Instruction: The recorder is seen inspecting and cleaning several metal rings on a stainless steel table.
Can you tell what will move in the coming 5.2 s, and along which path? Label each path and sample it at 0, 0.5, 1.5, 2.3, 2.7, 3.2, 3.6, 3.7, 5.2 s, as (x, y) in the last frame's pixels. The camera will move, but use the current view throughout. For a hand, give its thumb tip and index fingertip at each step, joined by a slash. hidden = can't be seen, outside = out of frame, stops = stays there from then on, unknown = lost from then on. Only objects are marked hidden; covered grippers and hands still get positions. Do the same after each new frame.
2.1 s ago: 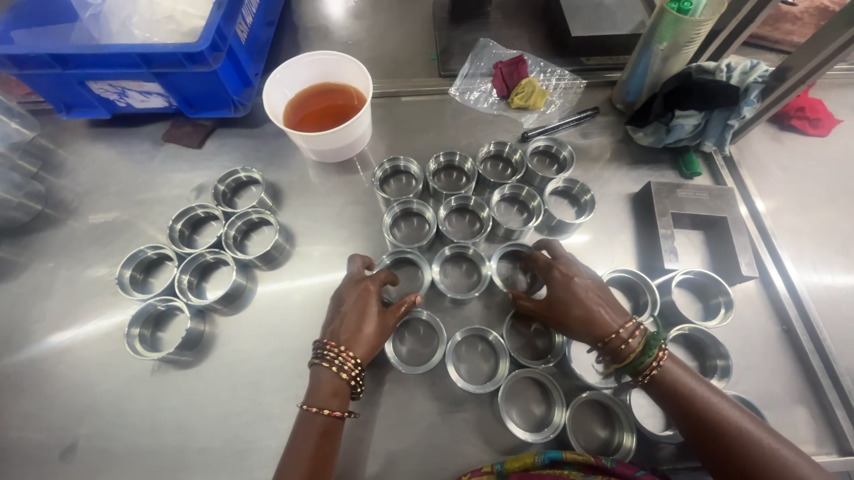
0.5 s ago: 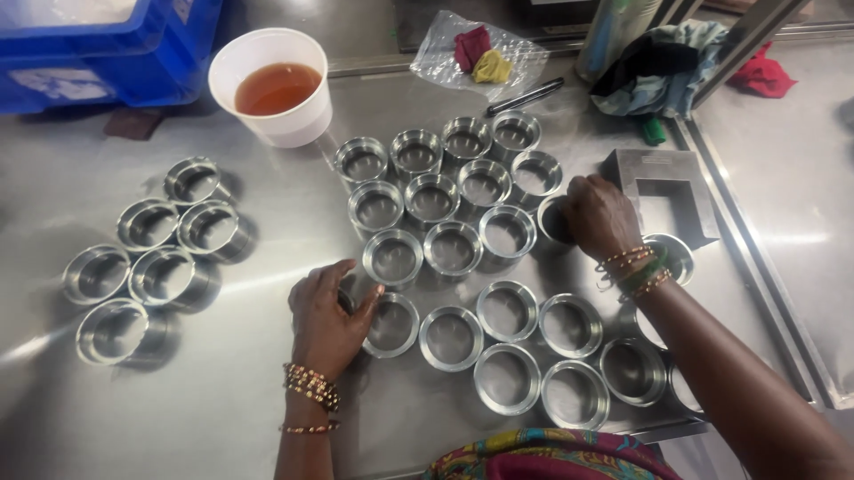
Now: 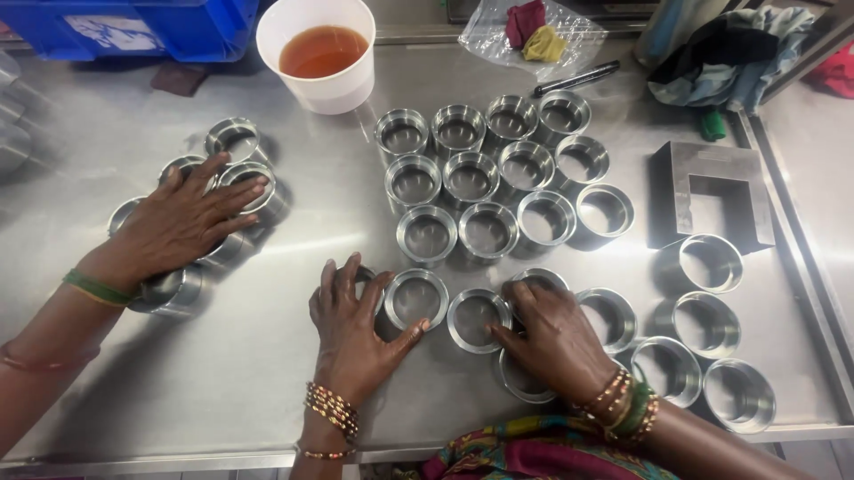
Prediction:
steel ring: (352, 292) (397, 306) (431, 300) stops
steel ring: (415, 300) (463, 301) (499, 295) stops
steel ring: (478, 320) (525, 309) (559, 288) stops
steel ring: (539, 295) (571, 267) (619, 271) stops
steel ring: (528, 373) (528, 373) (528, 373) (495, 395) (435, 378) (431, 381) (441, 375) (441, 372) (426, 370)
steel ring: (603, 393) (603, 393) (603, 393) (608, 408) (586, 387) (495, 364) stops
steel ring: (602, 320) (602, 320) (602, 320) (674, 333) (629, 333) (566, 348) (564, 356) stops
steel ring: (664, 372) (664, 372) (664, 372) (664, 372) (664, 372) (664, 372) (682, 417) (678, 414) (632, 350)
steel ring: (705, 324) (705, 324) (705, 324) (705, 324) (705, 324) (705, 324) (705, 324) (705, 324) (728, 319)
left hand: (427, 326)/(390, 277) (482, 332)/(434, 280) (523, 330)/(504, 306) (473, 397)/(467, 386) (422, 392)/(417, 375) (477, 390)/(428, 359) (480, 393)/(436, 356) (480, 392)/(437, 354) (472, 389)/(432, 347)
right hand: (494, 329)/(509, 297) (542, 295)/(547, 276) (577, 275)/(598, 274) (622, 383)/(641, 333) (580, 367)/(591, 342) (510, 347)/(533, 338) (669, 399)/(667, 357) (669, 392)/(665, 367) (732, 313)/(724, 323)

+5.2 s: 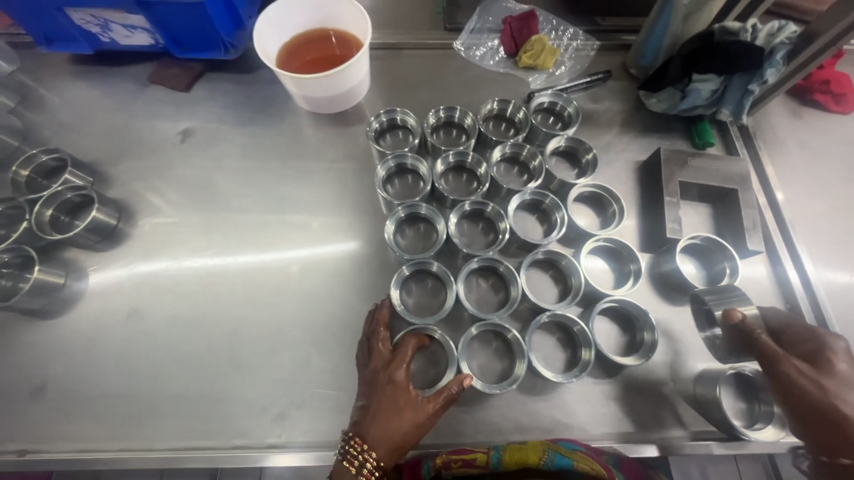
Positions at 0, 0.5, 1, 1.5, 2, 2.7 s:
steel ring: (707, 263) (707, 263) (707, 263) (725, 289) (336, 206) (348, 195)
steel ring: (725, 324) (340, 144) (353, 142) stops
steel ring: (742, 403) (742, 403) (742, 403) (742, 403) (739, 413) (734, 427)
left hand: (467, 380)/(429, 339) (340, 365)/(309, 341) (332, 370)/(306, 365) (343, 383)/(320, 382) (318, 371)/(291, 371) (349, 375)/(321, 366)
right hand: (728, 316)/(721, 329) (332, 176)/(341, 170) (456, 155)/(456, 141) (713, 311)/(710, 305) (332, 241)/(328, 224) (721, 392)/(728, 383)

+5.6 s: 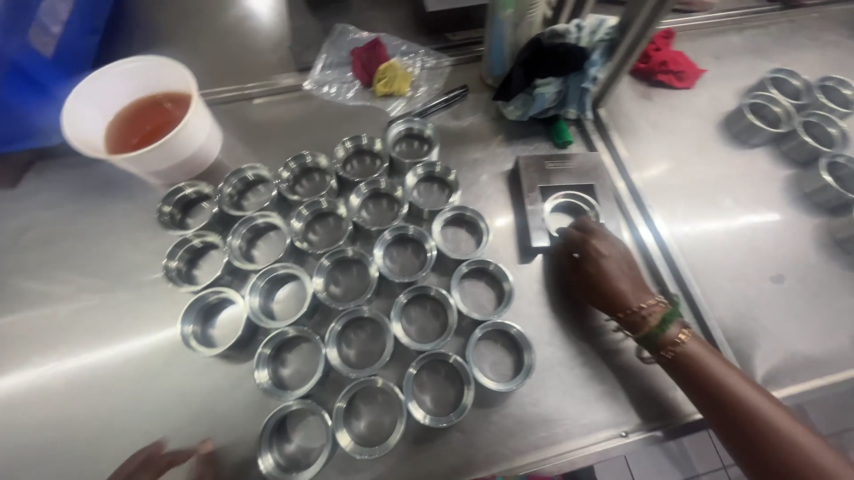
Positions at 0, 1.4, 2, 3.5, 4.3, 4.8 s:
steel ring: (570, 215) hidden (589, 400) (589, 400) (564, 389) (571, 366)
steel ring: hidden (556, 214) (596, 228) (532, 405) (506, 417) (112, 445)
steel ring: (833, 181) hidden outside (582, 220) (593, 333) (592, 309)
right hand: (564, 249)/(562, 248) (545, 244)/(547, 233) (756, 179)/(796, 149) (545, 272)/(564, 250) (582, 362)/(584, 332) (584, 328)/(593, 316)

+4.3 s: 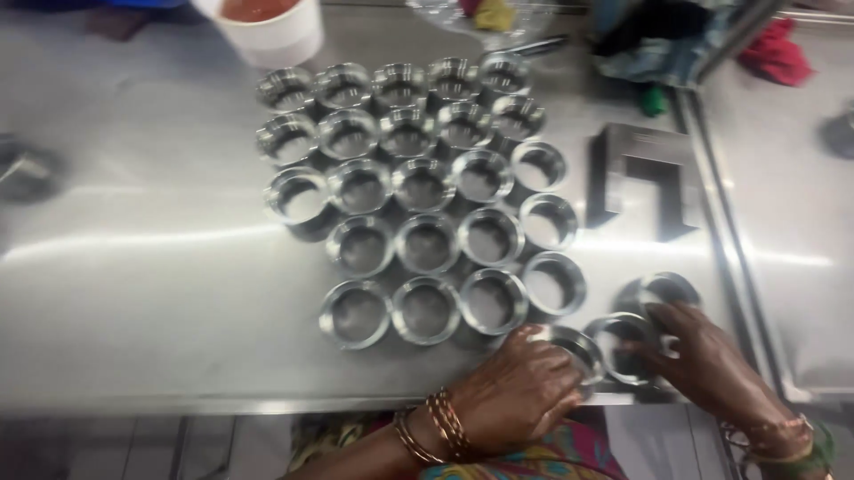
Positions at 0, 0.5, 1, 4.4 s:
steel ring: (563, 355) (252, 261) (296, 239) (310, 249)
steel ring: (669, 301) (666, 288) (693, 293) (244, 86)
left hand: (574, 405)/(573, 392) (289, 294)/(291, 277) (319, 274)/(316, 254) (564, 231)/(565, 187)
right hand: (628, 340)/(634, 315) (631, 314)/(641, 308) (660, 326)/(661, 310) (655, 247)/(652, 246)

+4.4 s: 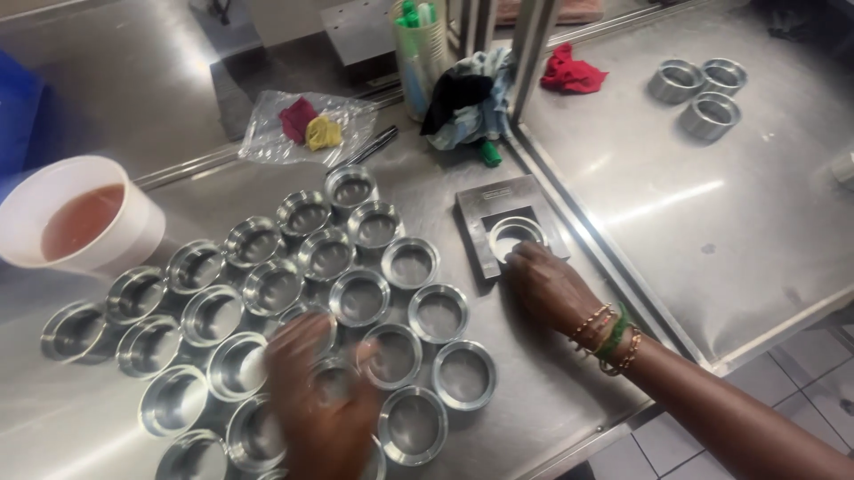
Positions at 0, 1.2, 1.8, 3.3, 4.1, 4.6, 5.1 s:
steel ring: (516, 240) (53, 403) (78, 392) (69, 372) stops
steel ring: (711, 115) (640, 209) (509, 254) outside hidden hidden (92, 420)
steel ring: hidden hidden hidden (609, 249) (526, 235) (545, 240) (144, 417)
steel ring: hidden hidden hidden hidden (811, 185) (799, 178) (592, 254)
left hand: (400, 333)/(376, 298) (99, 414)/(93, 416) (116, 386)/(101, 382) (106, 479)/outside (401, 325)/(381, 291) (550, 271)/(544, 272) (251, 405)/(241, 414)
right hand: (517, 271)/(516, 270) (647, 226)/(633, 217) (509, 290)/(508, 286) (605, 289)/(598, 277) (520, 273)/(520, 273) (773, 182)/(774, 184) (608, 290)/(601, 284)

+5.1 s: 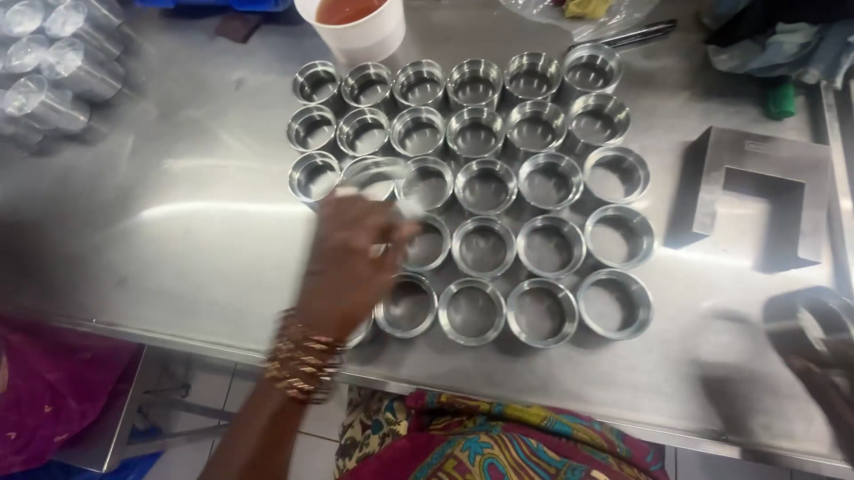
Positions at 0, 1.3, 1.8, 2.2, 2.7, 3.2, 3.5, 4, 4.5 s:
steel ring: (619, 236) (619, 236) (619, 236) (619, 236) (619, 236) (619, 236) (619, 236) (619, 236) (604, 227)
steel ring: (612, 304) (612, 304) (612, 304) (612, 304) (612, 304) (612, 304) (612, 304) (615, 309) (599, 290)
steel ring: (374, 187) hidden (297, 229) (297, 229) (297, 229) (297, 229) (297, 229) (297, 229) (285, 214)
steel ring: (809, 324) outside (755, 277) (258, 256) (288, 278) (287, 279) (279, 278) (265, 276) (263, 267)
steel ring: outside outside outside outside (782, 293) (754, 231) (754, 219) (747, 215) (747, 215)
left hand: (419, 235)/(406, 237) (769, 303)/(779, 260) (752, 297)/(749, 283) (324, 274)/(318, 283) (331, 290)/(322, 284) (332, 282)/(317, 277) (328, 279)/(314, 273) (303, 266)/(280, 250) (251, 212)/(282, 185)
right hand: (786, 372)/(780, 361) (840, 288)/(848, 256) unknown

